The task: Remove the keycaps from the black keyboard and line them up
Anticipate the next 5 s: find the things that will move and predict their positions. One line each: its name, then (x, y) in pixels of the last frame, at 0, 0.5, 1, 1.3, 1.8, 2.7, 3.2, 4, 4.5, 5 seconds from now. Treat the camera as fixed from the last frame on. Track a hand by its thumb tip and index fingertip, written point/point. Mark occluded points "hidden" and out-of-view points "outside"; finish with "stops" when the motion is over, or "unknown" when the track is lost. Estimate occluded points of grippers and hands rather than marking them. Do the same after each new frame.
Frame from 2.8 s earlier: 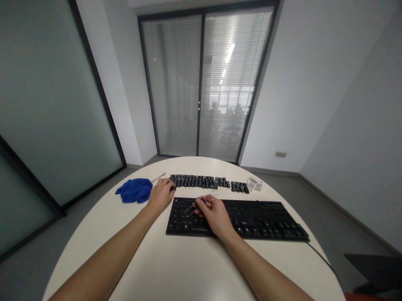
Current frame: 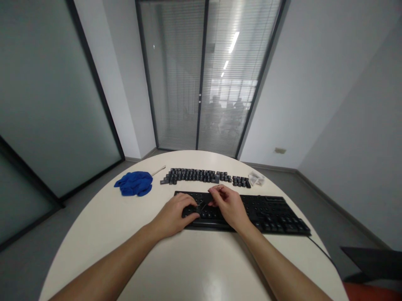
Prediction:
black keycap: (198, 209) (197, 209) (198, 208) (198, 209) (198, 209) (196, 208) (198, 208) (177, 192) stops
left hand: (198, 215)/(198, 209) (196, 211)/(199, 206) (195, 214)/(199, 204) (197, 214)/(201, 208) (198, 216)/(200, 212) (195, 214)/(198, 201) (199, 215)/(199, 213) (181, 193)/(182, 189) stops

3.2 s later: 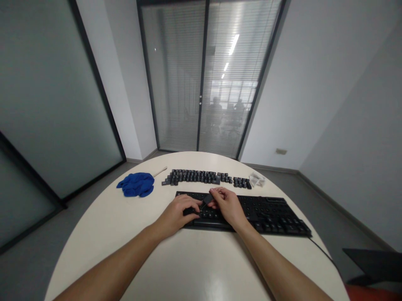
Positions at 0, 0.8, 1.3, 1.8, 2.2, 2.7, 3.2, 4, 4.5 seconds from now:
black keycap: (199, 209) (178, 193) (178, 193) (177, 192) (180, 192) (179, 190) (178, 182) stops
left hand: (200, 215)/(200, 214) (182, 193)/(184, 190) (181, 195)/(181, 191) (182, 194)/(183, 191) (181, 195)/(186, 190) (180, 192)/(182, 190) (180, 183)/(182, 180) (181, 184)/(183, 183) (181, 183)/(184, 180)

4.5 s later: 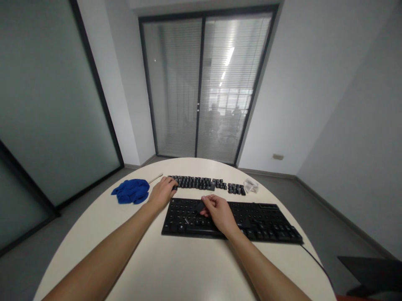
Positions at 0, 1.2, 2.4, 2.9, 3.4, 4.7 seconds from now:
left hand: (175, 190)/(179, 187) (185, 217)/(195, 215) (185, 217)/(194, 214) (186, 217)/(195, 214) (195, 223)/(197, 216) (196, 224)/(200, 217)
right hand: (202, 196)/(202, 204) (208, 195)/(207, 202) (197, 208)/(198, 213) (197, 208)/(198, 214) (201, 199)/(201, 207) (198, 201)/(198, 211)

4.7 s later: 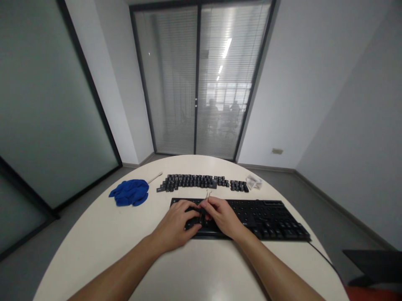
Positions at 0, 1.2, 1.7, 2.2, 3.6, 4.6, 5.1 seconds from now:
black keycap: (202, 219) (201, 220) (202, 220) (201, 219) (187, 208) (179, 188) (179, 187)
left hand: (199, 225)/(204, 218) (198, 226)/(201, 214) (200, 226)/(202, 219) (199, 225)/(203, 222) (189, 209)/(191, 206) (179, 190)/(182, 188) (180, 190)/(182, 188)
right hand: (201, 202)/(202, 212) (204, 198)/(203, 205) (203, 198)/(202, 206) (203, 199)/(202, 208) (206, 195)/(204, 204) stops

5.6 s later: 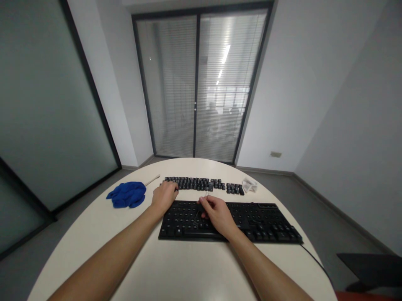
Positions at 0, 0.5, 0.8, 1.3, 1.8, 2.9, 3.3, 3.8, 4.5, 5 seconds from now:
left hand: (176, 191)/(178, 190) (178, 190)/(179, 189) (190, 207)/(194, 203) (190, 219)/(196, 210) (188, 225)/(195, 212) (185, 226)/(193, 213) (186, 226)/(193, 212) (188, 226)/(192, 213) (194, 225)/(196, 221) (194, 225)/(195, 221)
right hand: (201, 198)/(198, 205) (200, 198)/(198, 206) (200, 197)/(198, 205) (202, 197)/(203, 204) (201, 200)/(201, 207) (194, 209)/(195, 215) (197, 206)/(196, 209) (200, 201)/(200, 207) (199, 199)/(200, 204) (202, 197)/(202, 203)

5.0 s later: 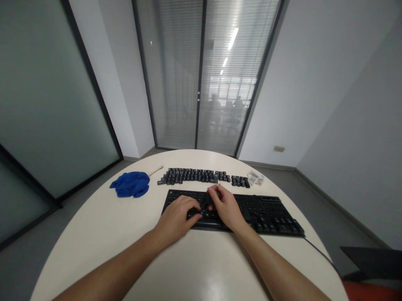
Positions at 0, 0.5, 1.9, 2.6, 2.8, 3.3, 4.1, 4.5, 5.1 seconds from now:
left hand: (200, 216)/(201, 212) (201, 217)/(206, 211) (199, 214)/(201, 198) (199, 216)/(206, 213) (200, 217)/(205, 214) (200, 218)/(205, 214) (199, 216)/(205, 212) (201, 215)/(206, 213) (200, 212)/(204, 208)

